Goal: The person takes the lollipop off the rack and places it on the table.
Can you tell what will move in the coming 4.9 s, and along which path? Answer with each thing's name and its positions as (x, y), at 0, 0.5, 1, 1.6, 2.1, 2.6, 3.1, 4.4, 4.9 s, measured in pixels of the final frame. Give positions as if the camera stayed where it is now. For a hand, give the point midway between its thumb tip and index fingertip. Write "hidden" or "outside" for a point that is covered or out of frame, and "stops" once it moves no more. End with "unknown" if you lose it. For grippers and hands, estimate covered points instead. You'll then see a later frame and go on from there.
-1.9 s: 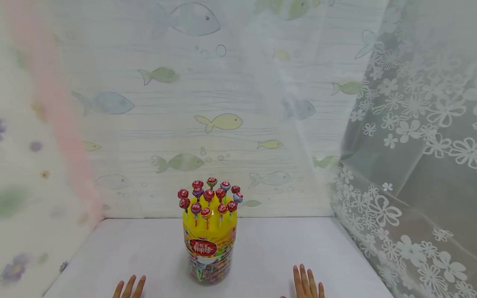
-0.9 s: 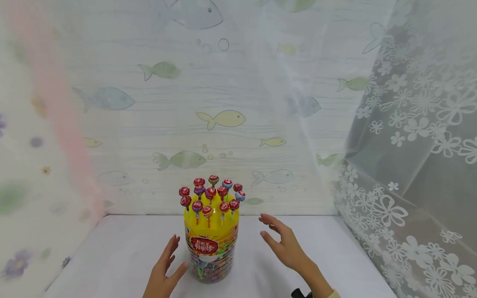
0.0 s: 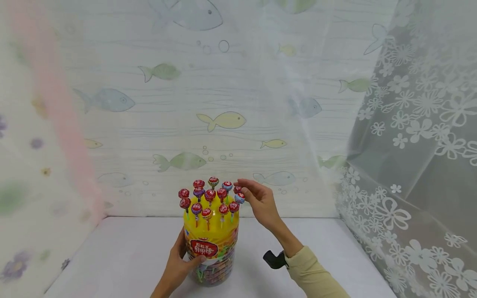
dark red lollipop with yellow stick: (238, 190) (237, 190) (239, 191) (247, 180) (258, 193) (264, 213) (265, 231) (265, 242) hidden
right hand: (237, 186) (236, 190) (234, 195) (241, 187) (254, 198) (261, 218) (262, 236) (264, 248) (249, 222)

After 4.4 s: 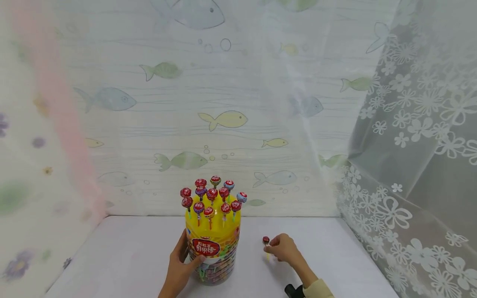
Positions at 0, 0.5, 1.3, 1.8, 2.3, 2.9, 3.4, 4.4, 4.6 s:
blue lollipop with yellow stick: (241, 197) (241, 197) (241, 197) (241, 197) (247, 192) (268, 213) (275, 233) (271, 239) (271, 239)
right hand: (266, 247) (251, 221) (237, 206) (235, 202) (240, 198) (262, 218) (272, 237) (269, 245) (269, 246)

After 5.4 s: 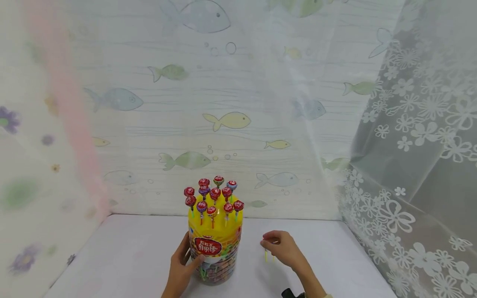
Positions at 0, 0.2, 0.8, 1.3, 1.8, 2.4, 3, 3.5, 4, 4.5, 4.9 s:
red lollipop with green stick: (238, 205) (238, 205) (238, 205) (238, 206) (238, 206) (245, 201) (256, 226) (277, 236) (285, 242) (279, 242) (279, 242)
right hand: (260, 240) (246, 231) (230, 202) (227, 204) (233, 205) (242, 204) (252, 228) (273, 238) (283, 245) (278, 246) (278, 246)

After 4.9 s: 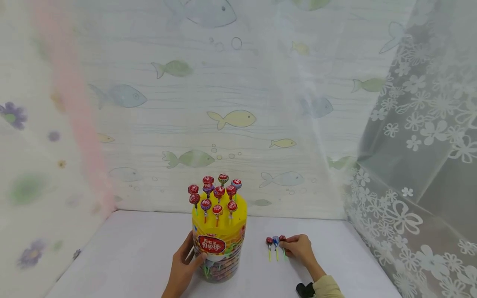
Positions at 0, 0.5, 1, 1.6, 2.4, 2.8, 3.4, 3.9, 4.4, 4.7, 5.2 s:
blue lollipop with green stick: (236, 184) (236, 184) (236, 184) (236, 184) (237, 183) (236, 183) (243, 178) (260, 190) (274, 205) (285, 218) (295, 232)
right hand: (281, 244) (283, 243) (264, 222) (245, 191) (233, 187) (233, 186) (238, 182) (254, 194) (270, 209) (282, 221) (292, 235)

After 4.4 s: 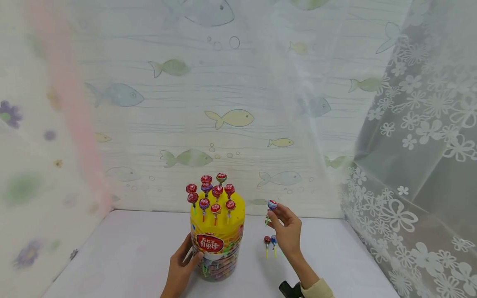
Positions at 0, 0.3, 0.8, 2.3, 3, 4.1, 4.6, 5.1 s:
blue lollipop with green stick: (272, 204) (283, 217) (293, 231) (286, 240) stops
orange and red lollipop: (230, 205) (230, 205) (230, 205) (230, 205) (231, 206) (233, 204) (243, 205) (258, 219)
right hand: (268, 208) (280, 220) (290, 234) (260, 205) (230, 209) (228, 206) (236, 208) (251, 222)

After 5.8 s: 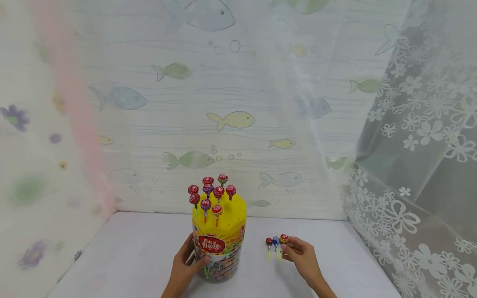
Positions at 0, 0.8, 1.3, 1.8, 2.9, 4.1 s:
orange and red lollipop: (284, 239) (298, 244) stops
right hand: (281, 242) (296, 248) (295, 245) (296, 248) (245, 224) (226, 196)

